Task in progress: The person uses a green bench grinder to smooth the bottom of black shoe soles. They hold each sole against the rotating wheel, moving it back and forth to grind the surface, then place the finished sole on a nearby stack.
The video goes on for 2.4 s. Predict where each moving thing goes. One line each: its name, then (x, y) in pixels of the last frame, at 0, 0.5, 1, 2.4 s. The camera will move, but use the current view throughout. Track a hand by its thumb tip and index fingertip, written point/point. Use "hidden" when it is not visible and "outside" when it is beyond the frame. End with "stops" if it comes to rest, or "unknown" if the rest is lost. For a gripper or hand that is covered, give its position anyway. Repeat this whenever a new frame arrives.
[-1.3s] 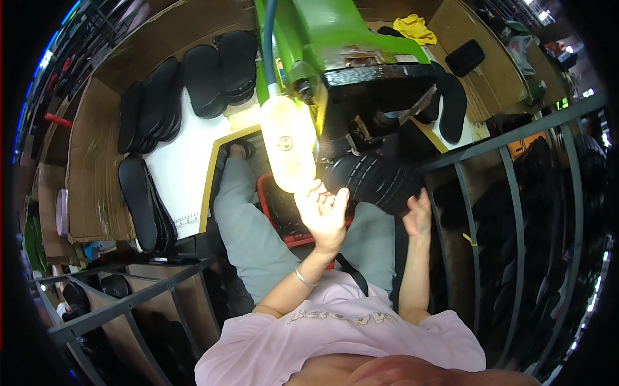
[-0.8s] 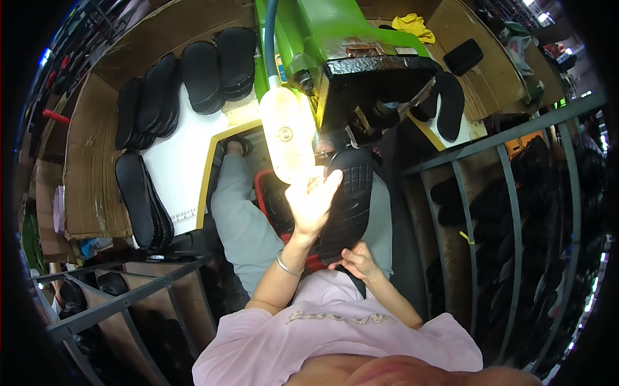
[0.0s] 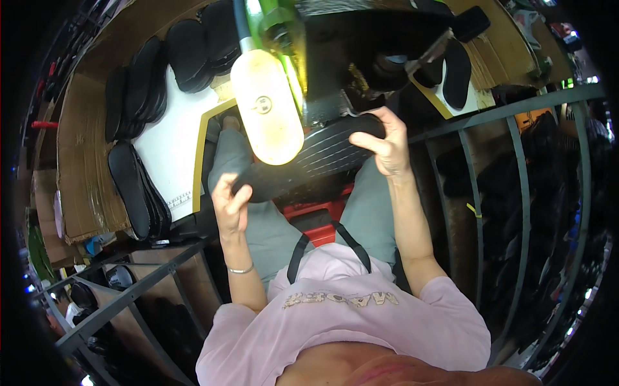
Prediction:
black shoe sole: (309, 157) (334, 161) (361, 141) (463, 74)
left hand: (251, 186)/(242, 179) (330, 154)/(323, 144) (312, 152)/(299, 138) (423, 92)/(433, 77)
right hand: (353, 138)/(360, 119) (336, 198)/(336, 176) (419, 109)/(417, 97) (452, 106)/(456, 97)

